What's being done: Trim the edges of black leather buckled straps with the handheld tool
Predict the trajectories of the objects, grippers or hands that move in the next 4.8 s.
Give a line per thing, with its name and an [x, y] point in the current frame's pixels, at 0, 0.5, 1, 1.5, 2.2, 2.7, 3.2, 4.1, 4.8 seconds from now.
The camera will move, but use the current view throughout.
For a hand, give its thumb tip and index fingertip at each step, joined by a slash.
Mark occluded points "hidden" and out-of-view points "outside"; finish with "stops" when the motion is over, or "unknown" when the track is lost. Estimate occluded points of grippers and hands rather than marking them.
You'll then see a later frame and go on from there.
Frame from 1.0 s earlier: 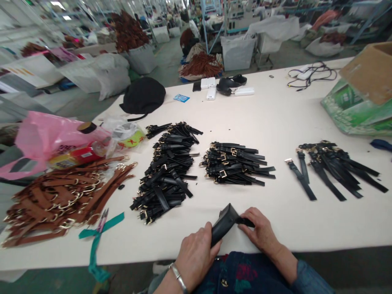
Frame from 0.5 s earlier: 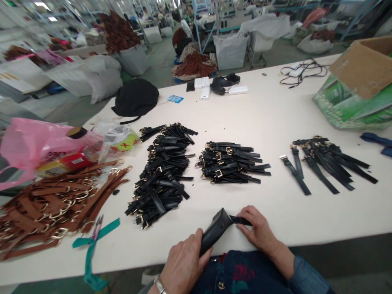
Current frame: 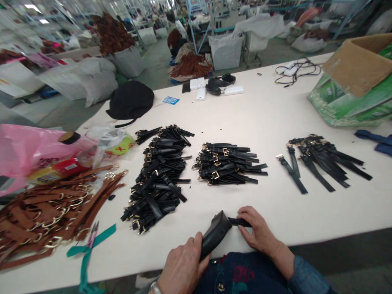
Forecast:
black handheld electric trimmer: [214, 234] [220, 224] [218, 229] [210, 231] [199, 222] [200, 243] [207, 239] stops
left hand: [205, 253]/[203, 239] [213, 239]/[209, 233] [210, 247]/[208, 236] [204, 246]/[201, 237] [195, 237]/[190, 233] [193, 263]/[191, 248] [199, 261]/[197, 250] [197, 258]/[195, 248] [198, 258]/[197, 245]
right hand: [243, 227]/[237, 219] [242, 225]/[237, 218] [242, 225]/[237, 219] [242, 225]/[238, 220] [240, 223]/[236, 221] [241, 230]/[236, 226] [232, 227]/[228, 224] [232, 226]/[231, 228] [233, 228]/[228, 222]

